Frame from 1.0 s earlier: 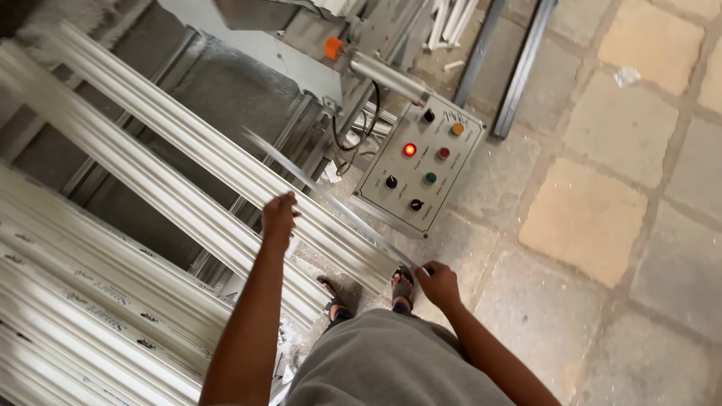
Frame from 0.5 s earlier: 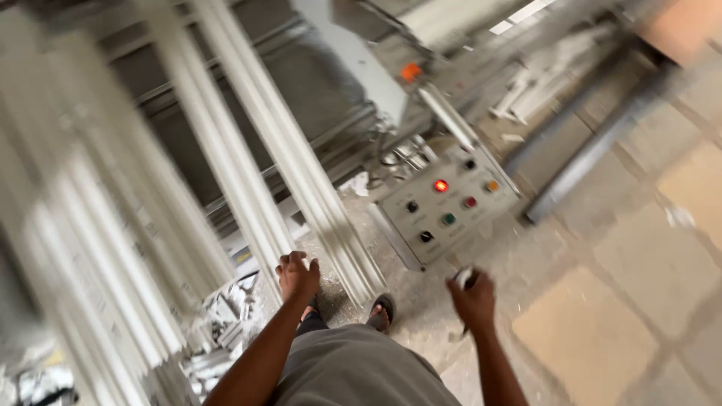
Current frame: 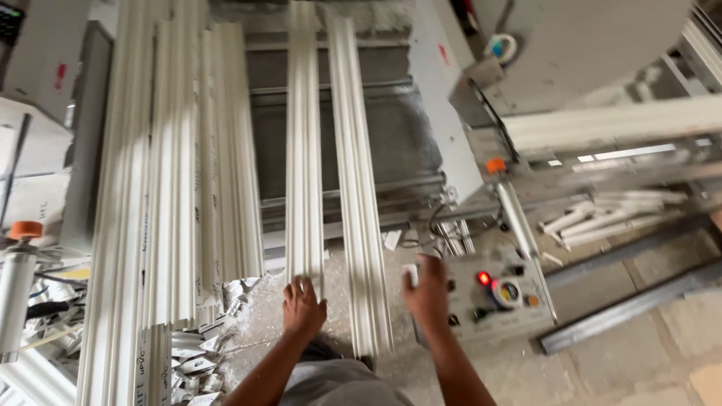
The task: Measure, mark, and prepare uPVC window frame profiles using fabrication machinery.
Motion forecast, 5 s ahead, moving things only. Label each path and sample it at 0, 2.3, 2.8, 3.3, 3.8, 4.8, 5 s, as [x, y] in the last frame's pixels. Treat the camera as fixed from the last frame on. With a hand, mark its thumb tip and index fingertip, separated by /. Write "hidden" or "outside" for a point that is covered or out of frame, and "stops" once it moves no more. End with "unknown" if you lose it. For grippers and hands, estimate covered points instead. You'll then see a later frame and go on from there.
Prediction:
blue marker pen: hidden outside [294, 176] [326, 122] [308, 94] [312, 75] [312, 74]
right hand: [408, 269]/[420, 253] outside/[9, 59] [287, 193]/[287, 181] [315, 116]/[310, 139] [299, 106]/[301, 104] [301, 87]/[302, 86] [301, 84]/[303, 84]

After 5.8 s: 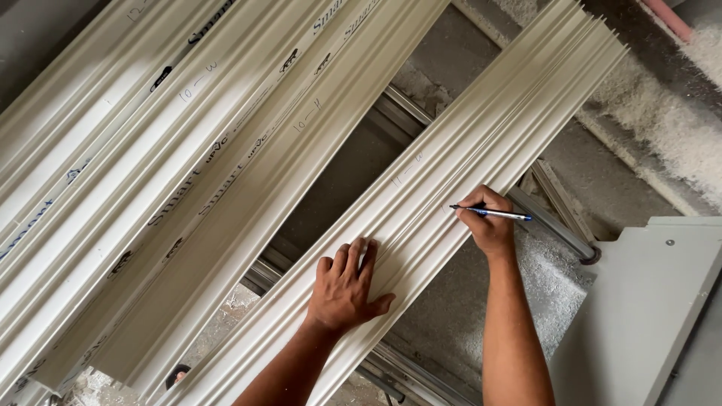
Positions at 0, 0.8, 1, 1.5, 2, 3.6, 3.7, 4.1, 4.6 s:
blue marker pen: [492, 212] [504, 196] [509, 199] [360, 364] [317, 388] [306, 397] [308, 402] [338, 372] [338, 370]
white uPVC profile: [378, 209] [378, 209] [378, 209] [384, 199] [365, 171] [370, 210] [373, 214] [392, 231] [400, 232]
white uPVC profile: [422, 233] [422, 233] [422, 233] [423, 224] [419, 239] [411, 294] [411, 294] [411, 294] [355, 281]
left hand: [389, 301]/[369, 242] [391, 300]/[370, 241] [390, 300]/[372, 242] [378, 272]/[370, 221] [235, 399]/[198, 336] unknown
right hand: [461, 207]/[465, 209] [474, 189]/[478, 191] [481, 191]/[485, 192] [359, 338]/[374, 343] [319, 368]/[345, 386] [299, 359]/[306, 383] [301, 363]/[308, 386] [339, 347]/[341, 362] [331, 339]/[338, 354]

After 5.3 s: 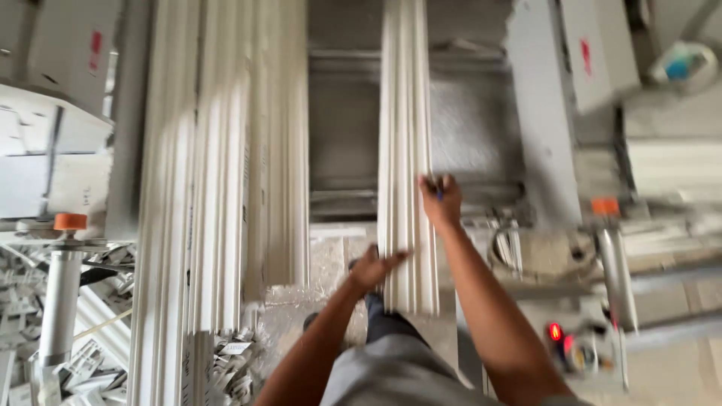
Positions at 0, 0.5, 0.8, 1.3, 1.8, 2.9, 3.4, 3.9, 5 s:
blue marker pen: [438, 188] [545, 273] [500, 238] [480, 217] [494, 222] [461, 102] [430, 44] [433, 204] [408, 289]
white uPVC profile: [406, 141] [405, 176] [393, 189] [396, 183] [389, 171] hidden hidden [370, 174] [356, 193]
white uPVC profile: [385, 147] [382, 174] [371, 177] [374, 177] [366, 173] hidden hidden [345, 173] [334, 220]
left hand: [393, 250]/[394, 249] [399, 195]/[403, 207] [389, 207]/[395, 226] [392, 201]/[396, 228] [377, 208]/[376, 206] unknown
right hand: [421, 178]/[436, 191] [546, 239]/[500, 248] [442, 242]/[446, 239] [433, 238]/[446, 242] [447, 236]/[455, 234] [436, 108]/[440, 104] [409, 56]/[411, 51] [432, 190]/[422, 196] [400, 281]/[414, 283]

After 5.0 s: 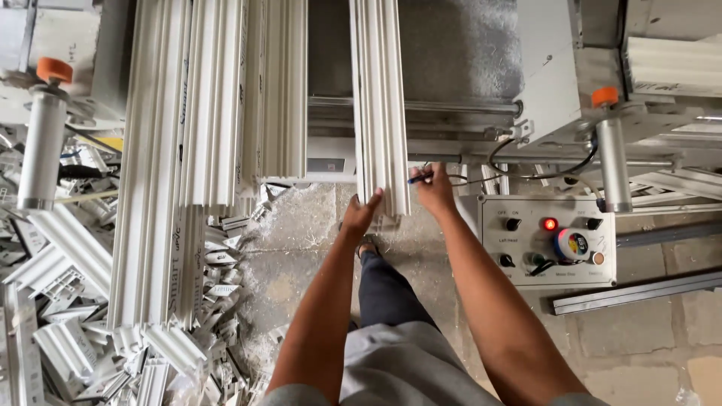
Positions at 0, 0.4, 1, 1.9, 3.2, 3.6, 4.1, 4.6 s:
blue marker pen: [420, 177] [416, 184] [437, 145] [507, 46] [452, 160] [456, 128] [466, 82] outside
white uPVC profile: [379, 79] [385, 82] [391, 50] [392, 33] [367, 88] [387, 49] outside outside
white uPVC profile: [359, 96] [365, 98] [369, 69] [367, 61] [346, 95] [365, 59] outside outside
left hand: [379, 193]/[363, 199] [359, 179]/[364, 191] [381, 142]/[371, 151] [374, 88]/[374, 125] [327, 241]/[334, 242] [407, 139]/[355, 121] [398, 49]/[345, 31] [391, 92]/[343, 72]
right hand: [414, 168]/[426, 172] [403, 182]/[416, 182] [418, 140]/[434, 155] [485, 23]/[463, 53] [423, 175]/[426, 173] [429, 129]/[430, 127] [437, 76]/[440, 76] outside

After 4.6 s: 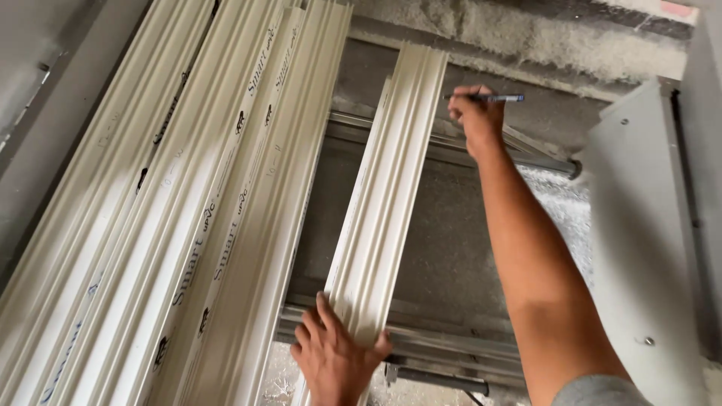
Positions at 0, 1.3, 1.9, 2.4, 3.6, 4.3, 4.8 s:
blue marker pen: [487, 98] outside [374, 385] [361, 357] hidden outside outside
white uPVC profile: [384, 220] [398, 166] [387, 200] [333, 302] [368, 262] stops
white uPVC profile: [355, 220] [355, 220] [353, 205] [305, 317] [347, 268] stops
left hand: [379, 336]/[313, 295] [427, 174]/[361, 133] [388, 270]/[341, 225] outside unknown
right hand: [454, 99]/[457, 93] outside [357, 361]/[373, 369] [354, 344]/[361, 355] unknown

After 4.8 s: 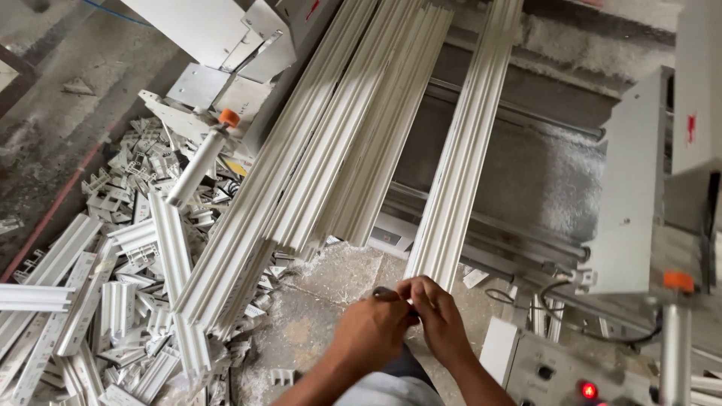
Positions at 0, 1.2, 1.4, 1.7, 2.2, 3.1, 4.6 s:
blue marker pen: [408, 300] [317, 176] [317, 176] [322, 169] [257, 97] stops
white uPVC profile marked 10-W: [344, 124] [333, 144] [337, 149] [348, 147] [352, 140] [358, 126] [372, 128]
left hand: [411, 320]/[407, 325] [300, 230]/[272, 221] [302, 233]/[279, 225] [322, 195]/[311, 181] [312, 180]/[304, 187] [323, 215]/[320, 233] [340, 229]/[321, 235]
right hand: [417, 282]/[400, 297] [329, 223]/[348, 236] [317, 226]/[355, 235] [323, 234]/[352, 240] [330, 221]/[350, 231] [331, 221]/[360, 234] [364, 160]/[374, 169]

